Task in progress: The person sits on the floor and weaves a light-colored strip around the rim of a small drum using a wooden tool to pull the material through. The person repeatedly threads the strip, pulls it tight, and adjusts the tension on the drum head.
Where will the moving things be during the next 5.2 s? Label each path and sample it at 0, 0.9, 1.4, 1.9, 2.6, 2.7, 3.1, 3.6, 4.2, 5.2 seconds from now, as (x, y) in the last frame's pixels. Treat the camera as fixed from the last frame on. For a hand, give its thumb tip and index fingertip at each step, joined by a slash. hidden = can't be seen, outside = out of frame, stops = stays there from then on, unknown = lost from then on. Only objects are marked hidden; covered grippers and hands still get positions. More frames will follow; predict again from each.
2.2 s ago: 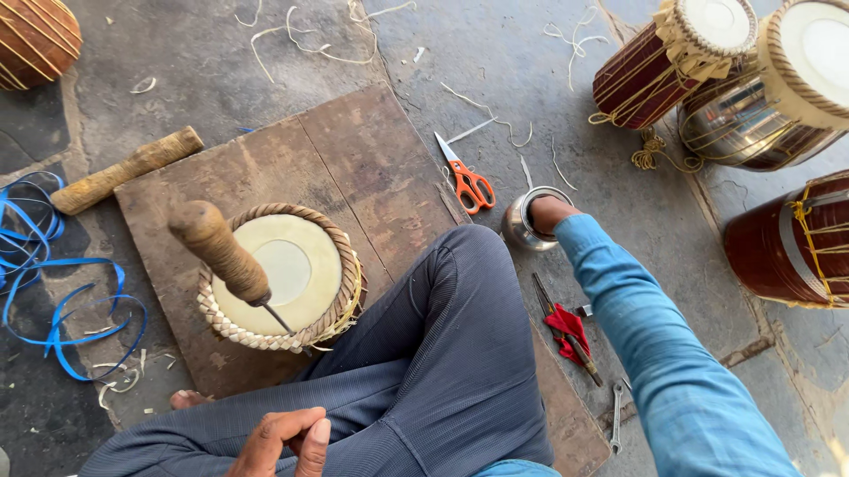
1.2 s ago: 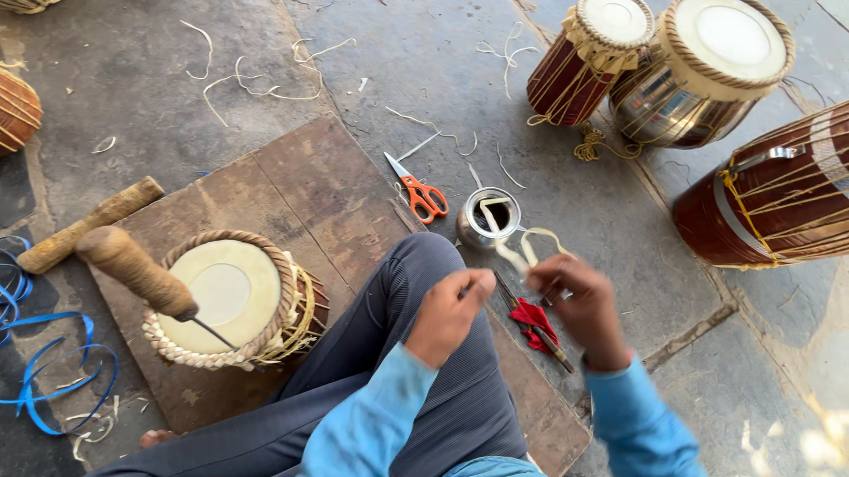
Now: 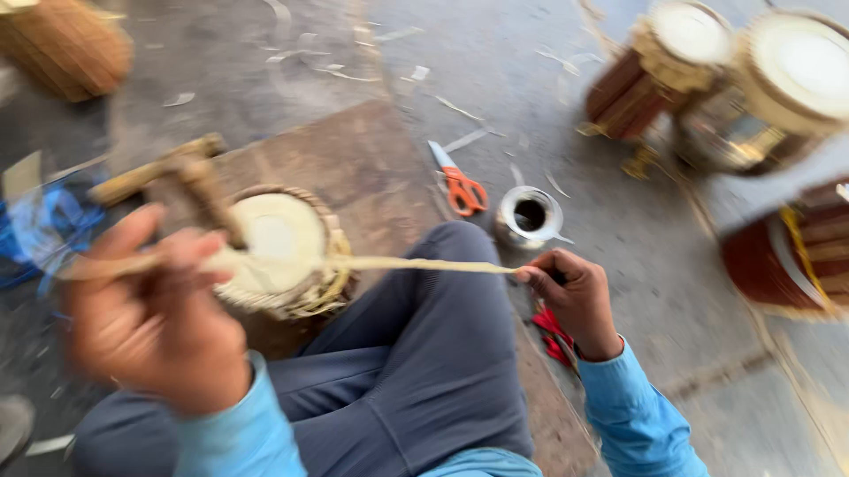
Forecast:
wooden-handled awl: (219, 212) (219, 212) (219, 212) (219, 212) (237, 230) (236, 230) (220, 240) (202, 226) hidden (390, 460)
long cream rawhide strip: (312, 264) outside (192, 460) (191, 451) (204, 447) (204, 448) (216, 449) (198, 445) (214, 430) (235, 451)
small drum with partly woven rim: (281, 252) (281, 252) (281, 252) (281, 252) (281, 252) (281, 252) (281, 252) (282, 262) (296, 258) (299, 277)
left hand: (169, 247)/(157, 241) (323, 380)/(310, 368) (332, 353)/(328, 348) (303, 334)/(304, 323) (314, 330)/(311, 324) (316, 329)/(313, 324) (329, 320)/(323, 317) (310, 309)/(318, 291) (310, 310)/(325, 299) (319, 316)/(274, 305)
right hand: (519, 277)/(524, 277) (316, 379)/(313, 371) (353, 341)/(358, 328) (276, 195)/(293, 142) (220, 152)/(228, 160) (222, 152)/(230, 162) (216, 156)/(220, 166) (219, 183)/(218, 121) (221, 99)/(215, 55) (245, 223)/(217, 197)

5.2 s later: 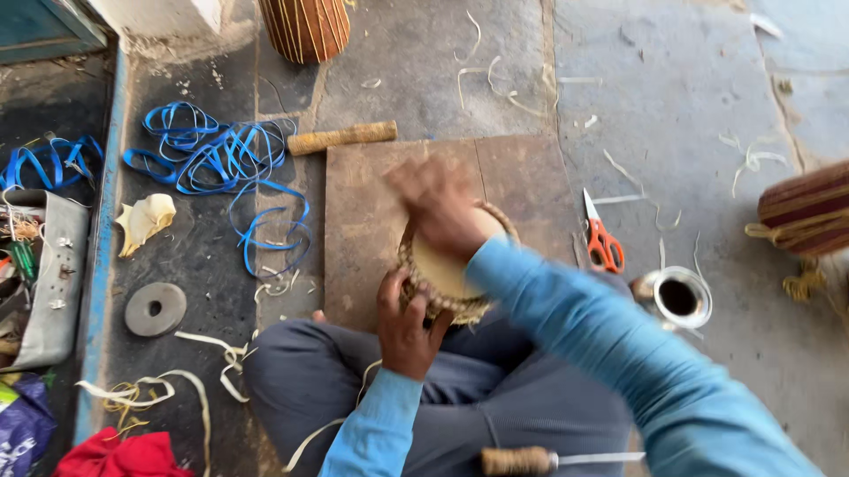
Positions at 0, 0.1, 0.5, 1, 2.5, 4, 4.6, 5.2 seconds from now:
long cream rawhide strip: (356, 401) (355, 404) (355, 379) (450, 336) (459, 315) (443, 325) (435, 262) (444, 273)
small drum with partly woven rim: (454, 265) (460, 262) (462, 250) (452, 254) stops
left hand: (455, 307)/(427, 283) (454, 310)/(427, 286) (460, 319)/(421, 301) (446, 352)/(441, 360) (444, 338)/(455, 338) (430, 362)/(435, 362) (440, 312)/(446, 314) (435, 311)/(440, 316)
right hand: (416, 200)/(403, 170) (493, 171)/(479, 141) (604, 310)/(619, 297) (458, 301)/(459, 285) (495, 319)/(484, 284) (483, 353)/(456, 287) (480, 282)/(464, 278) (490, 261)/(478, 276)

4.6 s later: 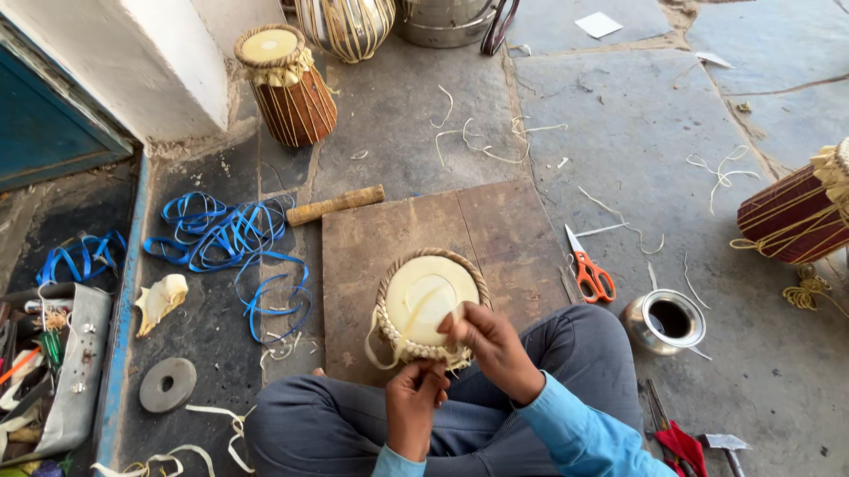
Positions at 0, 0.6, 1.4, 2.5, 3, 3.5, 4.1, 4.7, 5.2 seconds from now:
wooden-handled awl: hidden hidden hidden (774, 285) (732, 279) (628, 262) (456, 235) (454, 266) (415, 287)
long cream rawhide strip: (418, 318) (430, 327) (428, 308) (442, 277) stops
left hand: (439, 366)/(446, 366) (434, 366)/(440, 370) (430, 363)/(438, 365) (436, 336)/(421, 332) (432, 345)/(420, 329) (442, 358)/(431, 339) (429, 332)/(429, 312) (423, 331)/(421, 311) (212, 432)/(214, 432)
right hand: (456, 332)/(446, 330) (468, 309)/(460, 325) (451, 249)/(464, 201) (747, 299)/(788, 263) (715, 283)/(733, 260) unknown

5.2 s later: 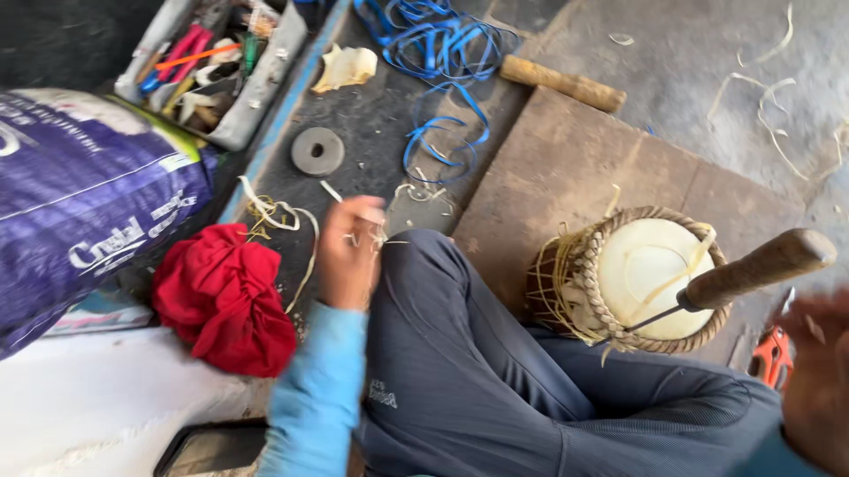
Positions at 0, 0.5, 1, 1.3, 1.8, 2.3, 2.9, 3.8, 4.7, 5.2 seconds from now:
thin cream rawhide strip: (316, 245) (330, 241) (440, 260) (645, 414) (827, 450) (768, 457) (649, 471) (690, 445) (568, 365) (624, 354)
left hand: (379, 221)/(378, 221) (326, 263)/(318, 260) (448, 317)/(452, 315) (602, 443)/(605, 411) (545, 419)/(548, 395) (665, 460)/(665, 444) (687, 441)/(668, 434) (579, 435)/(577, 386) (556, 364)/(556, 356) (582, 332)/(580, 327)
right hand: (833, 332)/(810, 304) (755, 359)/(747, 356) (560, 396)/(560, 371) (698, 447)/(689, 431) outside/(843, 469) outside (706, 434)/(698, 432) (748, 450)/(746, 443) (742, 399)/(748, 408) (671, 391)/(674, 388)

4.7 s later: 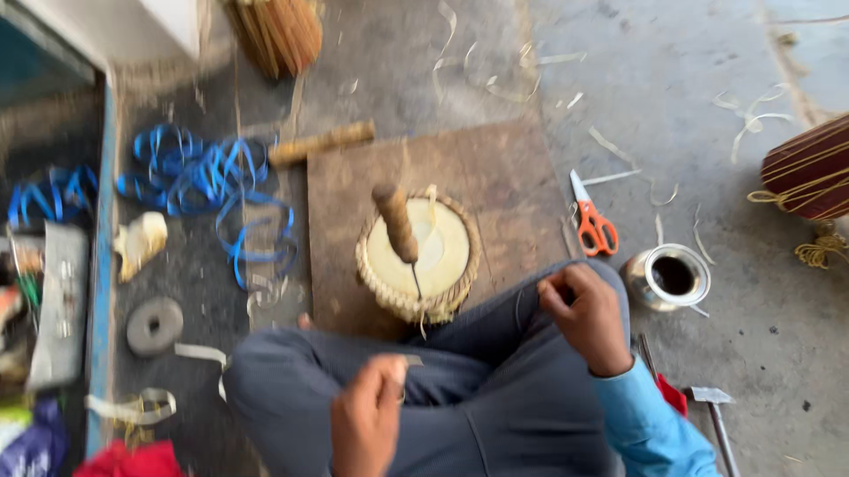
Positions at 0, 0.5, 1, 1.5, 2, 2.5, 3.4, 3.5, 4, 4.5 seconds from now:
wooden-handled awl: (402, 238) (402, 238) (402, 238) (402, 238) (411, 229) (414, 234) (479, 385) (514, 432) outside outside
thin cream rawhide strip: (414, 360) (452, 319) (453, 322) (441, 322) (429, 342) (427, 340) (450, 354) (463, 356) (482, 370) (452, 341)
left hand: (401, 368)/(401, 362) (417, 326)/(414, 323) (419, 323)/(417, 320) (431, 324)/(429, 321) (433, 331)/(435, 328) (434, 336)/(413, 329) (444, 328)/(446, 305) (433, 329)/(423, 305) (474, 363)/(470, 362) (439, 366)/(462, 365)
right hand: (536, 288)/(544, 290) (486, 321)/(489, 316) (486, 325)/(489, 321) (467, 314)/(471, 310) (389, 199)/(383, 175) (410, 213)/(388, 191) (465, 407)/(435, 358) (474, 460)/(439, 431) (432, 314)/(443, 304) (438, 314)/(440, 288)

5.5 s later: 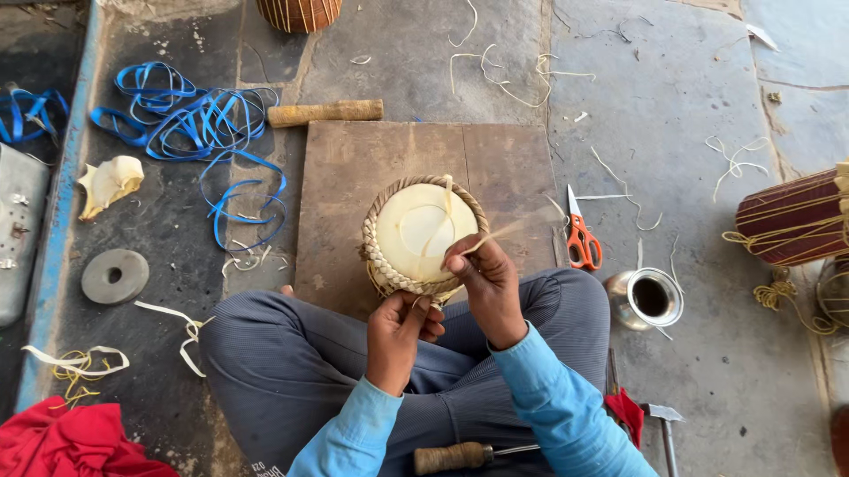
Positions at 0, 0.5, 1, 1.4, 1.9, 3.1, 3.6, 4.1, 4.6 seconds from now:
wooden-handled awl: (478, 454) (478, 454) (484, 448) (490, 443) (598, 289) (594, 301) (594, 340) (539, 397) (490, 396)
thin cream rawhide strip: (488, 238) (481, 219) (459, 210) stops
small drum with partly woven rim: (424, 238) (424, 238) (424, 238) (421, 231) (419, 229) (415, 224) (417, 226) (419, 229) (422, 222)
left hand: (425, 296)/(431, 304) (418, 301)/(426, 306) (401, 301)/(391, 291) (440, 302)/(424, 274) (439, 307)/(435, 280) (446, 304)/(432, 274) (442, 300)/(433, 279) (439, 292)/(437, 276) (436, 296)/(433, 261)
right hand: (451, 259)/(451, 258) (459, 215)/(472, 216) (498, 322)/(496, 327) (454, 465)/(440, 437) (716, 285)/(652, 270) (637, 310)/(592, 273) (630, 368)/(580, 326) (548, 428)/(538, 386) (500, 414)/(487, 377)

